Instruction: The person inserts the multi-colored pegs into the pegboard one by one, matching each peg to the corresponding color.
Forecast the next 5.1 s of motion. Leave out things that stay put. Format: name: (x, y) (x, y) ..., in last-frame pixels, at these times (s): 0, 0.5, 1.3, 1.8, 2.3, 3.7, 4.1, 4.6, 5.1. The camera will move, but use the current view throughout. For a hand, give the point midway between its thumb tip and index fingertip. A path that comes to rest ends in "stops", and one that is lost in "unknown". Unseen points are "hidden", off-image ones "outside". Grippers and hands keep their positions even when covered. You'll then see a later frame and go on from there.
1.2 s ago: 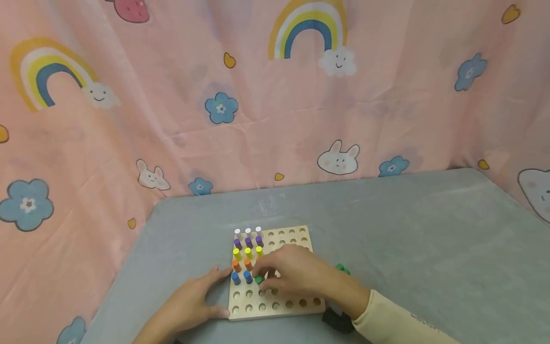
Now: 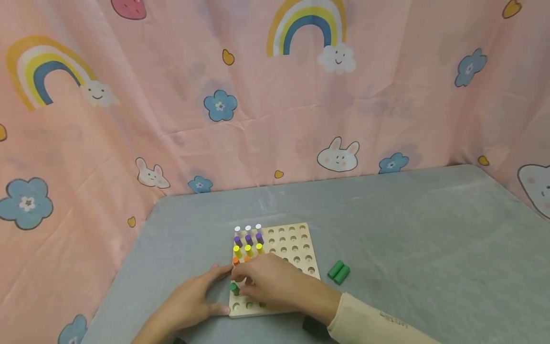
green wooden peg: (342, 275) (342, 276) (343, 276) (335, 269) (334, 269) (246, 285) stops
right hand: (246, 286) (304, 276) (342, 280) (338, 273) (337, 272) (251, 288) (255, 289) (258, 287) (302, 285)

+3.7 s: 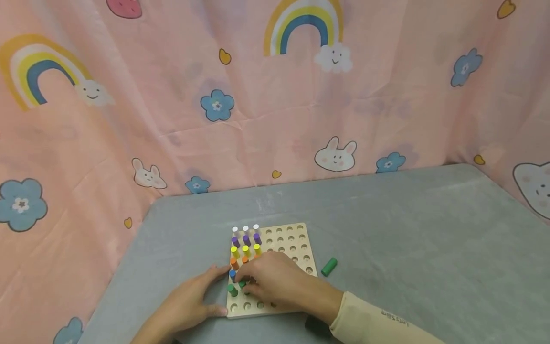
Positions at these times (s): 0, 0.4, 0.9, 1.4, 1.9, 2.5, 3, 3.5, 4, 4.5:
green wooden peg: (329, 267) (329, 267) (329, 267) (329, 267) (329, 267) (329, 267) (324, 259) (321, 260) (283, 265) (257, 282)
right hand: (247, 288) (251, 289) (254, 287) (299, 285) (327, 266) (331, 276) (329, 263) (327, 262) (291, 268) (264, 283)

